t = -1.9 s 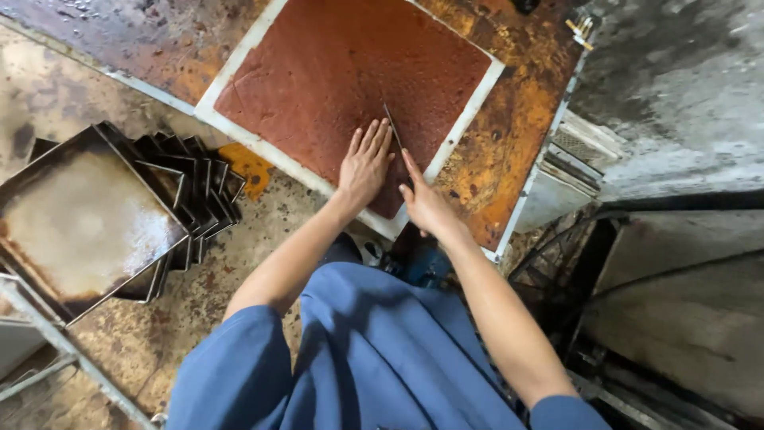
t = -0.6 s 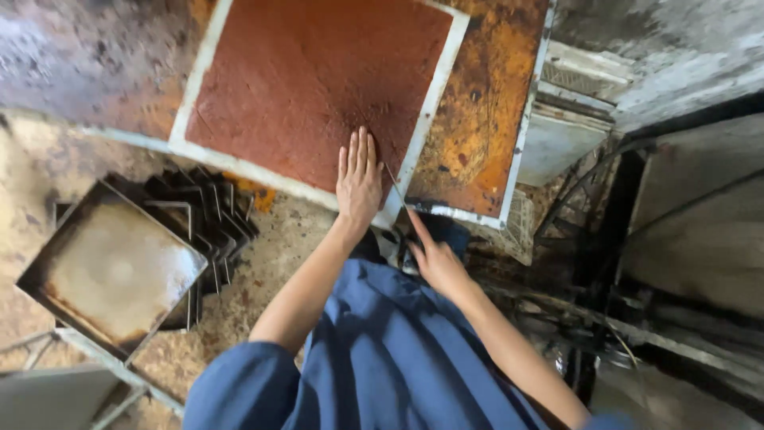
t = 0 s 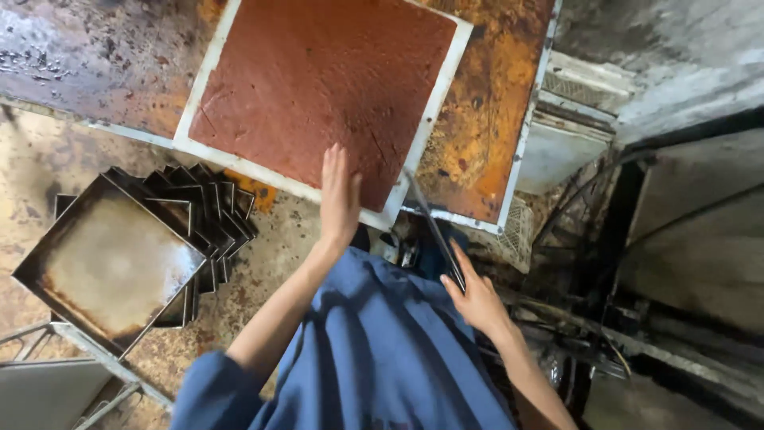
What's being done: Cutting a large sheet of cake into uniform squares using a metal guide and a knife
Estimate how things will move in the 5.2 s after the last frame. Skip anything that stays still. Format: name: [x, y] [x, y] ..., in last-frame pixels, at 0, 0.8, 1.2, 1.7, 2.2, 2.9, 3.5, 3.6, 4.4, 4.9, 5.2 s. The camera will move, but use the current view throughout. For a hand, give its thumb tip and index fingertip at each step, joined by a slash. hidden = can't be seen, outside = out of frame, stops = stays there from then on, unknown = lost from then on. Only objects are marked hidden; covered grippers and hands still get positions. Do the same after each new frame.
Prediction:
brown cake sheet: [325, 91] [304, 81] [298, 86] stops
white cutting board: [323, 93] [304, 88] [297, 89] stops
long black-handled knife: [438, 236] [450, 181] [416, 123] outside outside outside outside outside outside [312, 38] [323, 57]
left hand: [357, 180]/[342, 153] [309, 176]/[266, 165] outside outside outside outside [323, 3]/outside [323, 3]/outside [327, 27]/[321, 4] [338, 60]/[332, 37] [345, 86]/[340, 61]
right hand: [439, 278]/[443, 245] [441, 212]/[440, 204] [407, 169]/[410, 162] [310, 9]/outside [309, 13]/outside [323, 30]/outside [301, 18]/outside [296, 7]/outside [298, 32]/outside [311, 83]/[313, 38] [320, 103]/[322, 60]

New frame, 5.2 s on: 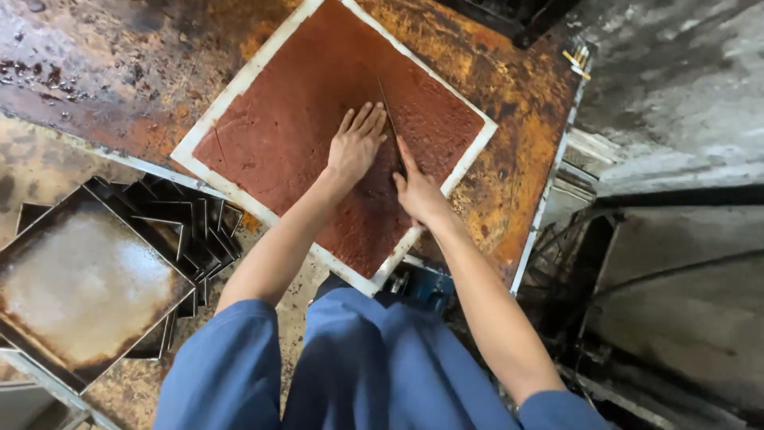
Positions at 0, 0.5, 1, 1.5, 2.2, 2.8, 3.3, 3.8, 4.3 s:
long black-handled knife: [394, 131] [404, 163] [414, 184] [417, 218] [422, 239] [437, 294] [430, 177] [415, 69] [408, 67]
left hand: [384, 137]/[382, 113] [400, 179]/[395, 152] [408, 202]/[405, 175] [407, 204]/[404, 177] [407, 205]/[404, 176] [397, 201]/[390, 172] [391, 177]/[390, 149] [404, 76]/[397, 48] [403, 76]/[397, 49]
right hand: [386, 175]/[391, 132] [395, 217]/[399, 171] [409, 221]/[412, 181] [414, 265]/[419, 220] [418, 282]/[423, 240] [439, 338]/[446, 299] [409, 218]/[421, 211] [414, 119]/[417, 83] [409, 119]/[414, 83]

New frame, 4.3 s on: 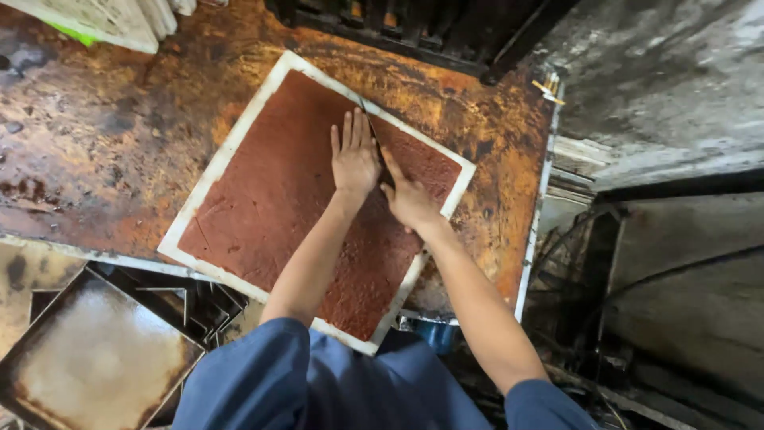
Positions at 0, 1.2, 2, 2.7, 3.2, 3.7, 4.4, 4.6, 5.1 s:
long black-handled knife: [377, 143] [400, 201] [425, 267] [440, 312] [474, 265] [469, 257] [514, 205] [429, 173] [412, 152]
left hand: [376, 145]/[367, 120] [396, 195]/[386, 170] [404, 225]/[398, 200] [404, 223]/[398, 199] [412, 272]/[417, 249] [423, 292]/[430, 280] [424, 242]/[425, 235] [407, 173]/[404, 150] [408, 162]/[399, 138]
right hand: [385, 193]/[385, 158] [399, 244]/[398, 206] [422, 311]/[422, 269] [442, 370]/[443, 328] [462, 318]/[479, 300] [478, 311]/[489, 326] [478, 253]/[477, 256] [436, 212]/[440, 217] [413, 190]/[422, 211]

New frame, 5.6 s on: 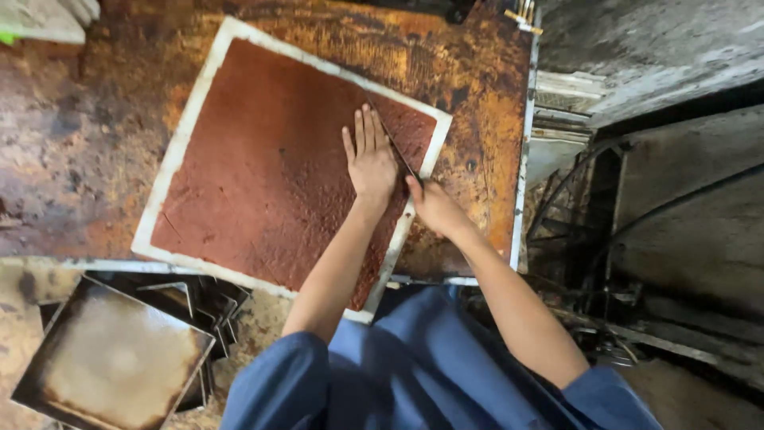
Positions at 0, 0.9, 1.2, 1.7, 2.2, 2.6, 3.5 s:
brown cake sheet: [294, 174] [294, 174] [294, 174] [294, 174] [294, 174] [294, 174] [333, 179]
white cutting board: [292, 174] [292, 174] [292, 174] [292, 174] [292, 174] [292, 174] [335, 181]
long black-handled knife: [401, 159] [434, 243] [453, 207] [429, 154] [442, 209] [470, 244] [485, 222]
left hand: [387, 144]/[373, 118] [396, 157]/[384, 130] [404, 154]/[388, 129] [418, 141]/[408, 113] [417, 141]/[407, 113] [433, 166]/[433, 127] [333, 270]/[341, 266]
right hand: [404, 179]/[406, 204] [450, 283]/[457, 287] [458, 238]/[459, 234] [440, 188]/[440, 202] [450, 241]/[456, 247] [457, 283]/[460, 285] [450, 297]/[444, 300]

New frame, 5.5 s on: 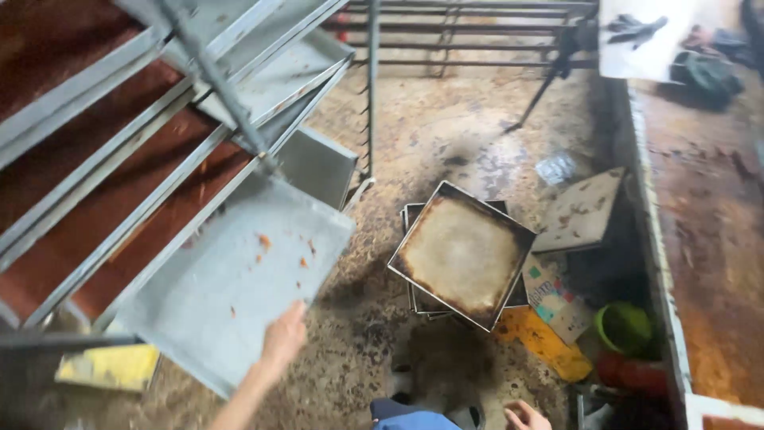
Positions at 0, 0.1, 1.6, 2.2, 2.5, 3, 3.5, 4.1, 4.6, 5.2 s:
white cutting board: [721, 408] [721, 408] [721, 408] [721, 408] outside outside outside outside outside outside
square silver metal tray: [236, 281] [265, 298] outside outside outside outside hidden hidden hidden hidden
left hand: [296, 324]/[302, 305] [332, 362]/[336, 342] outside outside/[731, 400] outside outside outside/[763, 405] outside outside outside
right hand: [487, 406]/[487, 411] [476, 388]/[474, 389] outside outside outside outside outside outside outside outside

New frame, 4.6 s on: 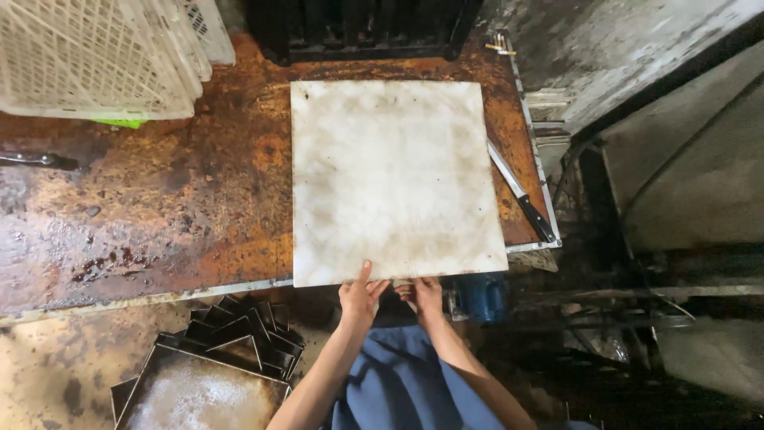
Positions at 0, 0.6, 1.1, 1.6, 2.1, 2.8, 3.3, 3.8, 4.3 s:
brown cake sheet: hidden hidden [386, 100] [386, 100] [386, 100] [410, 192] [319, 346] outside outside
white cutting board: [394, 180] [392, 187] [398, 216] [416, 123] outside outside outside hidden hidden
square silver metal tray: hidden hidden [386, 97] [386, 97] [386, 97] [410, 192] [319, 346] outside outside
left hand: [368, 261]/[365, 272] [368, 270]/[357, 288] [372, 310]/[383, 320] [377, 185]/[358, 173] [388, 7]/outside [316, 180]/[316, 195] outside outside outside
right hand: [409, 271]/[408, 273] [412, 267]/[409, 267] [437, 246]/[431, 237] [515, 180]/[497, 153] [515, 116]/[500, 121] [487, 201]/[498, 193] [453, 274]/[443, 270] outside outside

